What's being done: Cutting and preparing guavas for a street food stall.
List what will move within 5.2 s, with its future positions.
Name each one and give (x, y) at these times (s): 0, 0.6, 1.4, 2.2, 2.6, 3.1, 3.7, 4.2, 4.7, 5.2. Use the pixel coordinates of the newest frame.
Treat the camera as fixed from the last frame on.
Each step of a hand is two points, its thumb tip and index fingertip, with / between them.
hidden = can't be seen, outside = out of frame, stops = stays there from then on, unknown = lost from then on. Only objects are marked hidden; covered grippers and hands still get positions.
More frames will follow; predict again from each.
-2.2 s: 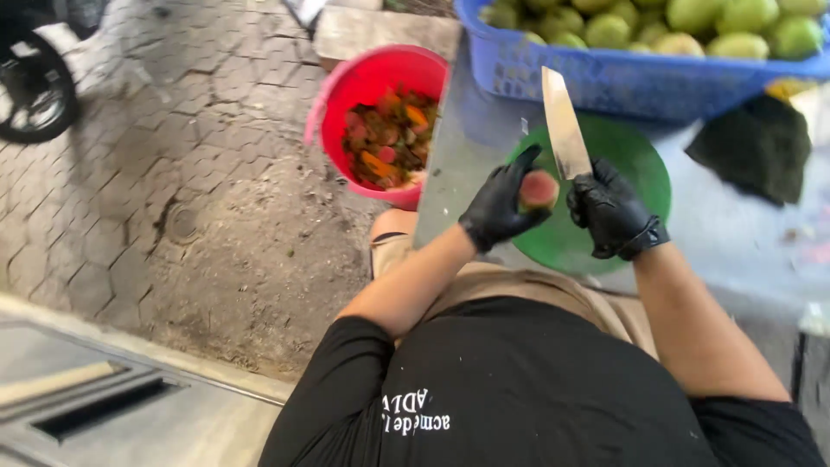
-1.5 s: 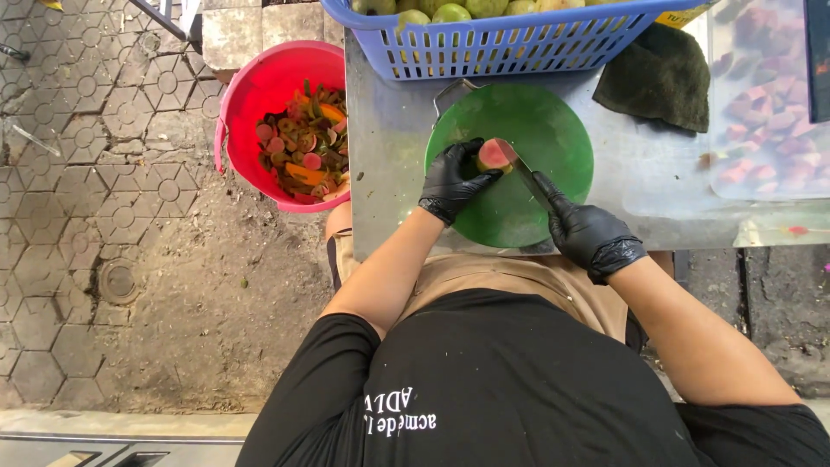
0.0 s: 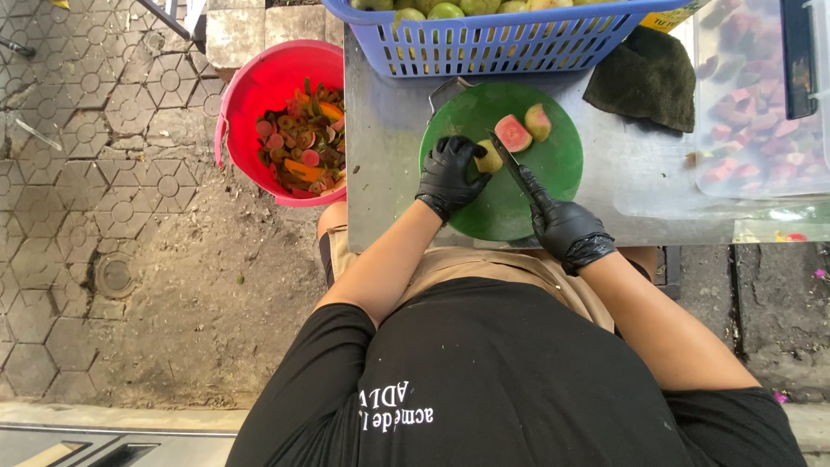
kitchen knife: (514, 169) (508, 179) (502, 171) (527, 185) (521, 179) (503, 190) (589, 197) (636, 211) (542, 183) (494, 170)
green guava with trimmed ends: (488, 156) (489, 162) (481, 161) (486, 166) (486, 166) (485, 169) (529, 161) hidden hidden hidden
pink guava slice: (512, 132) (512, 132) (512, 132) (512, 132) (512, 132) (512, 132) (512, 132) (512, 132) (472, 161) (472, 155)
left hand: (488, 177)/(480, 149) (488, 181)/(472, 124) (468, 181)/(495, 132) (479, 188)/(491, 145) (480, 183)/(482, 153) (479, 187)/(471, 162) (537, 178)/(539, 154) (804, 70)/(792, 22) (476, 182)/(463, 143) (468, 181)/(449, 143)
right hand: (535, 213)/(527, 168) (531, 222)/(515, 177) (535, 199)/(509, 168) (550, 238)/(544, 195) (540, 227)/(533, 185) (517, 232)/(514, 182) (581, 253)/(606, 213) (607, 267)/(644, 229) (548, 233)/(564, 190) (513, 212)/(502, 168)

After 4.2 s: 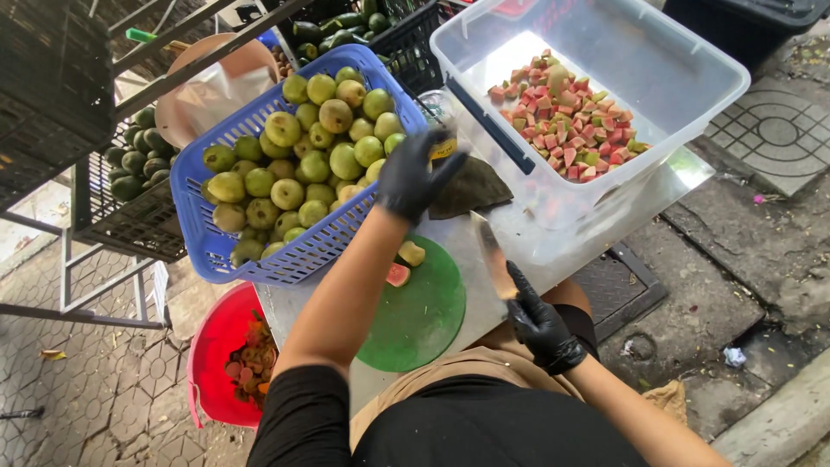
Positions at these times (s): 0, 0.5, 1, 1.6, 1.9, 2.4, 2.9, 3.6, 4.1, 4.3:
kitchen knife: (495, 262) (423, 283) (384, 296) (383, 301) (372, 283) (395, 289) (390, 293) (388, 296) (406, 285) (407, 291)
pink guava slice: (397, 274) (375, 295) (371, 292) (370, 297) (368, 291) (378, 290) (378, 290) (379, 290) (373, 290) (372, 293)
left hand: (468, 153)/(450, 132) (387, 308)/(362, 287) (380, 312)/(352, 294) (377, 313)/(356, 298) (368, 313)/(346, 274) (390, 303)/(368, 289) (383, 309)/(370, 292) (383, 309)/(365, 297) (384, 301)/(368, 274) (386, 301)/(367, 274)
right hand: (509, 315)/(511, 271) (454, 316)/(439, 279) (416, 318)/(389, 291) (411, 318)/(383, 295) (412, 314)/(386, 285) (430, 314)/(407, 285) (422, 316)/(394, 292) (429, 315)/(410, 292) (430, 299)/(414, 276) (430, 303)/(413, 280)

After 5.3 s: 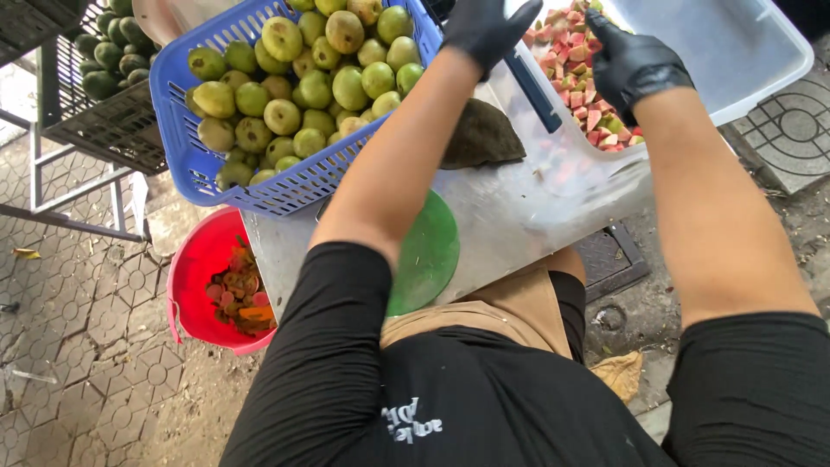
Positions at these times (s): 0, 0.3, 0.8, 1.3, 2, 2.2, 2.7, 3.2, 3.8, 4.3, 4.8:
kitchen knife: (532, 133) (587, 78) (409, 233) (410, 251) (436, 248) (421, 245) (407, 253) (403, 252) (412, 249) (433, 258) (603, 44)
green-skinned guava piece: (400, 210) (407, 210) (383, 233) (390, 249) (392, 238) (389, 245) (389, 248) (391, 250) (386, 254) (400, 237) hidden
left hand: (535, 6)/outside (427, 214)/(417, 185) (399, 257)/(370, 220) (396, 255)/(397, 211) (398, 254)/(400, 229) (403, 254)/(386, 224) (396, 259)/(379, 242) (396, 264)/(378, 248) (392, 264)/(373, 243) (411, 248)/(405, 219) (525, 50)/(519, 19)
right hand: (601, 58)/(592, 9) (595, 125)/(607, 69) (444, 265)/(424, 232) (442, 272)/(414, 247) (470, 270)/(449, 240) (450, 274)/(430, 239) (430, 285)/(411, 250) (431, 281)/(413, 250) (440, 282)/(426, 246) (453, 275)/(438, 246) (609, 50)/(605, 45)

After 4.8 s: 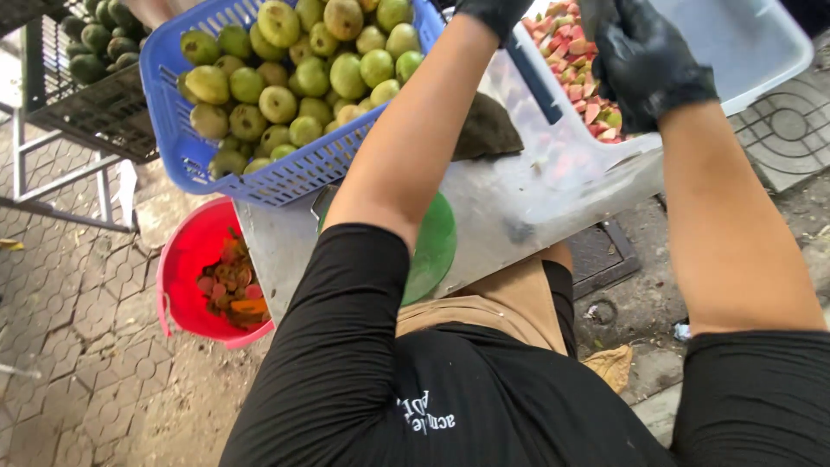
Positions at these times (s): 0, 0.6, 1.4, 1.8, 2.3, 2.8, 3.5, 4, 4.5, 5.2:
kitchen knife: (597, 19) (595, 71) (473, 216) (474, 215) (427, 195) (392, 222) (392, 224) (387, 219) (385, 227) (432, 215)
yellow-green guava: hidden hidden hidden hidden (352, 183) (371, 216) (354, 232) (357, 219) (358, 220) (347, 214)
small round guava end cap: hidden hidden hidden hidden hidden hidden (338, 204) (338, 204) (338, 204) (368, 192)
left hand: (520, 24)/outside (251, 166)/(248, 155) (302, 64)/(284, 47) (312, 77)/(297, 59) (358, 202)/(343, 159) (384, 221)/(359, 195) (361, 246)/(353, 218) (361, 230)/(348, 206) (363, 233)/(348, 209) (412, 198)/(392, 158)
right hand: (602, 26)/(599, 20) (611, 154)/(626, 102) (492, 264)/(493, 216) (487, 251)/(490, 202) (449, 252)/(446, 212) (419, 261)/(400, 225) (418, 253)/(404, 224) (417, 255)/(398, 223) (406, 254)/(388, 220) (460, 249)/(434, 228)

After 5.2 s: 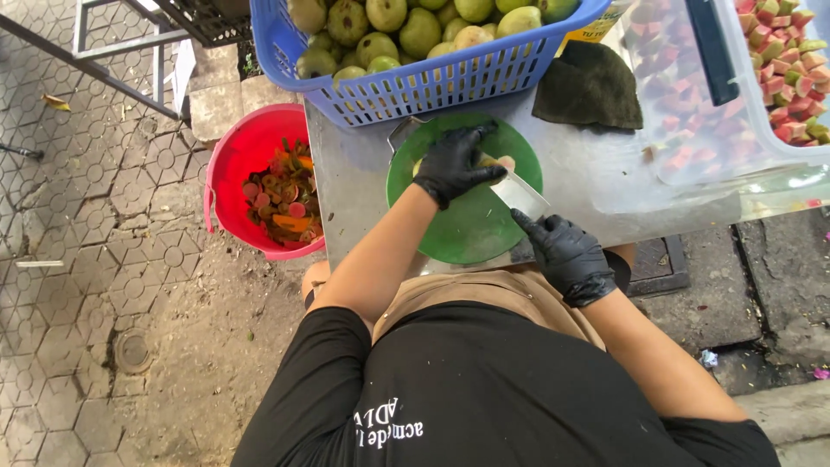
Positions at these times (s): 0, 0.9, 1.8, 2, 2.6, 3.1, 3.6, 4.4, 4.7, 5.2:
kitchen knife: (517, 195) (547, 203) (518, 204) (460, 193) (460, 179) (454, 179) (451, 179) (462, 177) (461, 192) (470, 172)
yellow-green guava: (420, 169) (420, 169) (420, 169) (417, 173) (434, 174) (431, 172) (429, 170) (437, 180) (443, 179) (443, 183)
small round guava end cap: (503, 165) (529, 157) hidden hidden hidden hidden hidden hidden hidden hidden
left hand: (500, 172)/(488, 122) (526, 185)/(525, 165) (344, 173)/(282, 133) (423, 190)/(403, 158) (436, 188)/(426, 169) (434, 188)/(423, 168) (430, 186)/(419, 174) (449, 194)/(428, 165) (446, 199)/(427, 177) (441, 195)/(450, 156)
right hand: (539, 237)/(517, 209) (568, 249)/(548, 217) (546, 247)/(546, 212) (484, 228)/(479, 182) (480, 207)/(486, 196) (467, 198)/(475, 195) (472, 205)/(478, 195) (489, 211)/(471, 171) (487, 223)/(465, 186) (497, 227)/(482, 184)

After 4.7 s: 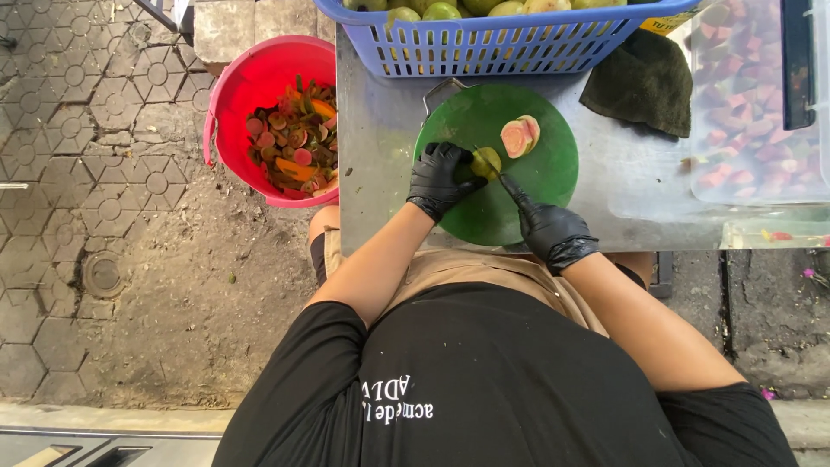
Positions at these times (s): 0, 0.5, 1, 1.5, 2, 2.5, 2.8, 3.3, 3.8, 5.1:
kitchen knife: (502, 179) (518, 159) (513, 184) (507, 181) (511, 187) (585, 219) (613, 223) (623, 236) (500, 180) (515, 182)
yellow-green guava: (485, 162) (484, 166) (489, 170) (490, 169) (483, 171) (526, 133) hidden hidden hidden hidden
pale pink guava slice: (515, 139) (515, 139) (515, 139) (515, 139) (515, 139) (515, 139) (511, 144) (505, 151) (467, 169) (491, 170)
left hand: (481, 183)/(466, 157) (476, 178)/(493, 138) (496, 188)/(480, 156) (487, 190)/(473, 159) (489, 192)/(480, 149) (535, 147)/(541, 127) outside (527, 176)/(511, 123) (477, 198)/(458, 139) (476, 191)/(481, 155)
right hand: (523, 215)/(507, 173) (534, 222)/(530, 175) (530, 225)/(523, 179) (530, 227)/(522, 182) (530, 232)/(527, 187) (602, 260)/(600, 228) (626, 266)/(629, 232) (632, 280)/(637, 244) (520, 228)/(514, 181) (532, 229)/(528, 183)

